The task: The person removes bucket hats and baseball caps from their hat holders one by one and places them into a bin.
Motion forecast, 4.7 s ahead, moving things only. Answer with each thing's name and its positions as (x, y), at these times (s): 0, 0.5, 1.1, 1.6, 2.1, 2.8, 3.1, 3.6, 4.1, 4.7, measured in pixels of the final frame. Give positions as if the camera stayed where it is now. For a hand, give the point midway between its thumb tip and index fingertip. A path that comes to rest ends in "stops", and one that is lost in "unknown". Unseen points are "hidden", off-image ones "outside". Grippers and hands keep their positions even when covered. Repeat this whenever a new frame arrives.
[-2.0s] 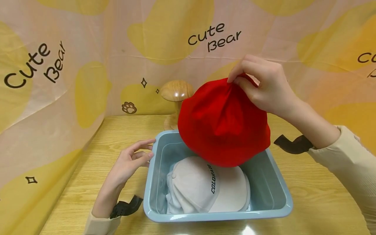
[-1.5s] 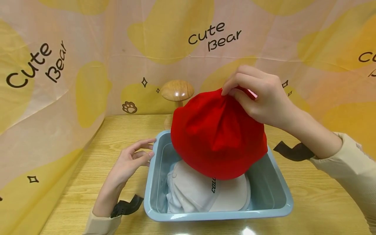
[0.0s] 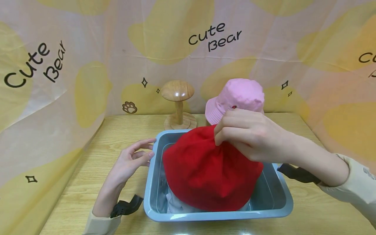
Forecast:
red bucket hat: (212, 169) (208, 173) (205, 180) stops
right hand: (218, 140) (216, 155) (212, 159) (211, 154) (210, 155) (211, 155) (209, 160) (207, 170) (209, 177) (207, 179)

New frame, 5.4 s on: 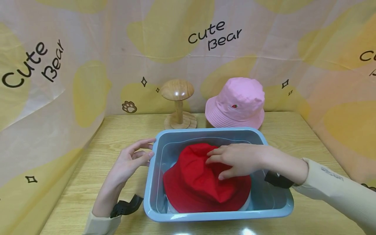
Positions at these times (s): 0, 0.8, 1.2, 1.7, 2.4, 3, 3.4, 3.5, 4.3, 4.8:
right hand: (212, 172) (217, 159) (221, 153) (225, 145) (228, 136) (229, 131) (230, 125) (231, 123) (236, 108) (240, 101)

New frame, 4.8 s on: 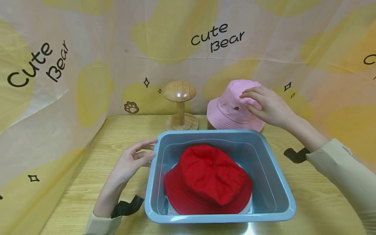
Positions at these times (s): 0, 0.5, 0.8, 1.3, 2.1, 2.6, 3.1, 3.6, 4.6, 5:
pink bucket hat with strawberry: (236, 106) (236, 106) (236, 106) (236, 106) (236, 106) (237, 106) (239, 105) (239, 103) (244, 99) (245, 92)
right hand: (243, 102) (245, 95) (245, 92) (246, 88) (245, 85) (246, 86) (249, 85) (252, 82) (260, 72) (261, 62)

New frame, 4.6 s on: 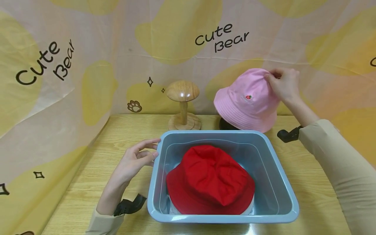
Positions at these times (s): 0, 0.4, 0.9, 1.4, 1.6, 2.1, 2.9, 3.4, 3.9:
pink bucket hat with strawberry: (247, 100) (249, 92) (253, 92) (259, 89) (260, 88) (258, 86) (246, 99) (233, 117) (222, 145)
right hand: (265, 73) (266, 63) (270, 61) (277, 55) (279, 53) (277, 48) (267, 51) (252, 69) (235, 99)

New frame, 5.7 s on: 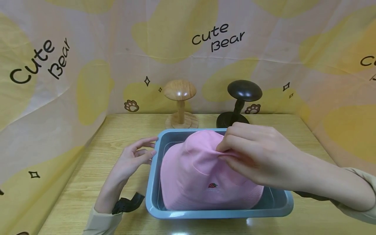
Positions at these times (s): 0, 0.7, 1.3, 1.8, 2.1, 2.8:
right hand: (224, 157) (212, 151) (218, 143) (206, 159) (200, 166) (198, 176)

